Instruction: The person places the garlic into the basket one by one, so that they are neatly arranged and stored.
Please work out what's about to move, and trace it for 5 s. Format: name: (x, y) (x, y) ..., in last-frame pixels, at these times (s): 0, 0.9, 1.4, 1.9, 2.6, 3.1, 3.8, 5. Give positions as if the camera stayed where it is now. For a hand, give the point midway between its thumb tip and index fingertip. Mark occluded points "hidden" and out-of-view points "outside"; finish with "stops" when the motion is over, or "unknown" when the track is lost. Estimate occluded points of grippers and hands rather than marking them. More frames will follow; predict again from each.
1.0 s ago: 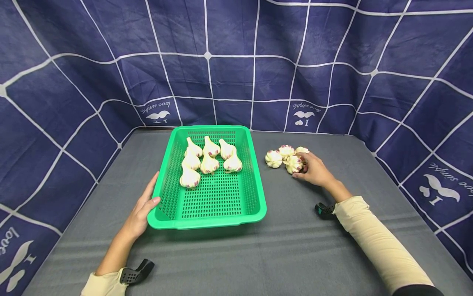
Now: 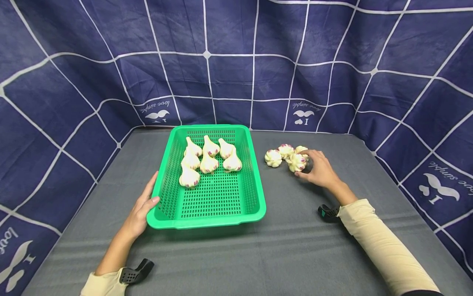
white garlic bulb: (297, 163) (292, 158) (286, 157) (282, 154) (268, 150) (259, 149) (246, 150) (227, 149)
right hand: (297, 165) (288, 161) (280, 160) (277, 156) (265, 154) (255, 152) (239, 153) (219, 149)

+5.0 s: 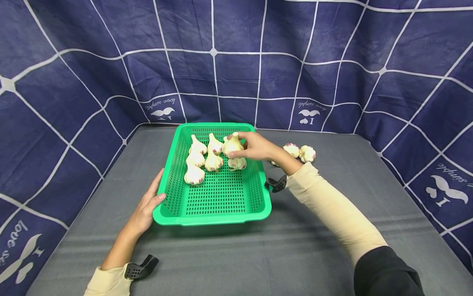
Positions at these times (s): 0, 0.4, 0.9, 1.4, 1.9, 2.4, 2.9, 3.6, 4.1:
white garlic bulb: (233, 147) (226, 150) (214, 163) (214, 174) (213, 175) (211, 181) stops
right hand: (224, 148) (221, 153) (210, 161) (209, 171) (208, 173) (207, 174) (207, 174) (214, 164) (226, 157)

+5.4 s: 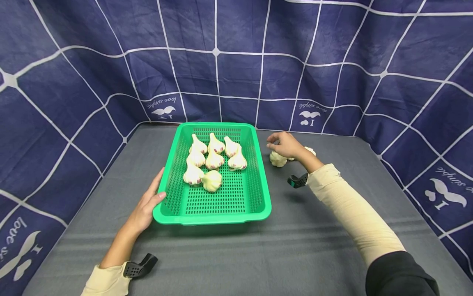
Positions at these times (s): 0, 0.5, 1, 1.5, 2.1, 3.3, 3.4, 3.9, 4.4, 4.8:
white garlic bulb: (278, 160) (278, 160) (280, 163) (282, 167) (282, 164) (281, 149) (280, 147) (276, 142) (268, 144) (256, 146)
right hand: (265, 143) (270, 150) (274, 157) (275, 167) (278, 165) (275, 150) (275, 147) (271, 141) (264, 142) (253, 146)

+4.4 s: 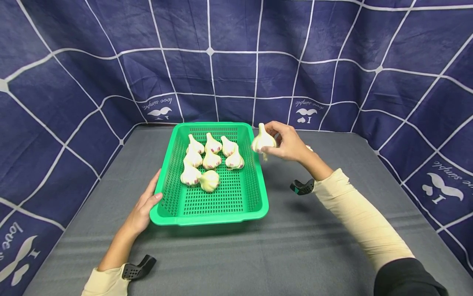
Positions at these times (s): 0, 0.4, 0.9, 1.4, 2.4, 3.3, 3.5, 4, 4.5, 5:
white garlic bulb: (263, 142) (252, 145) (236, 164) (232, 174) (236, 179) stops
right hand: (260, 141) (249, 145) (235, 165) (232, 176) (229, 162) (242, 156) (247, 155) (263, 153) (291, 142) (311, 136)

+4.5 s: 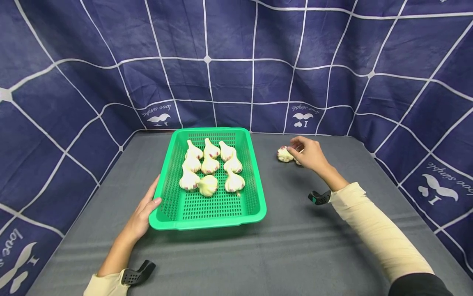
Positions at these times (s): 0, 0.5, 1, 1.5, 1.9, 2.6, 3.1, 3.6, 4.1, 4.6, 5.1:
white garlic bulb: (301, 156) (301, 156) (301, 156) (301, 156) (301, 156) (305, 156) (307, 154) (303, 149) (295, 145) (286, 143) (272, 145)
right hand: (288, 146) (307, 140) (310, 148) (309, 154) (306, 155) (307, 156) (309, 153) (306, 147) (297, 144) (285, 143) (271, 148)

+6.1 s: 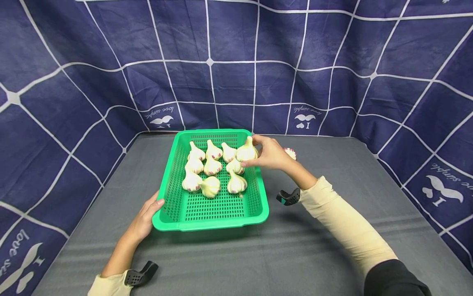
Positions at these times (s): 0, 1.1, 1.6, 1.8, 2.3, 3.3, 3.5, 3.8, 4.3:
white garlic bulb: (247, 152) (221, 172) stops
right hand: (241, 156) (227, 161) (230, 159) (234, 156) (251, 148) (277, 144) (282, 144) (288, 144) (290, 147)

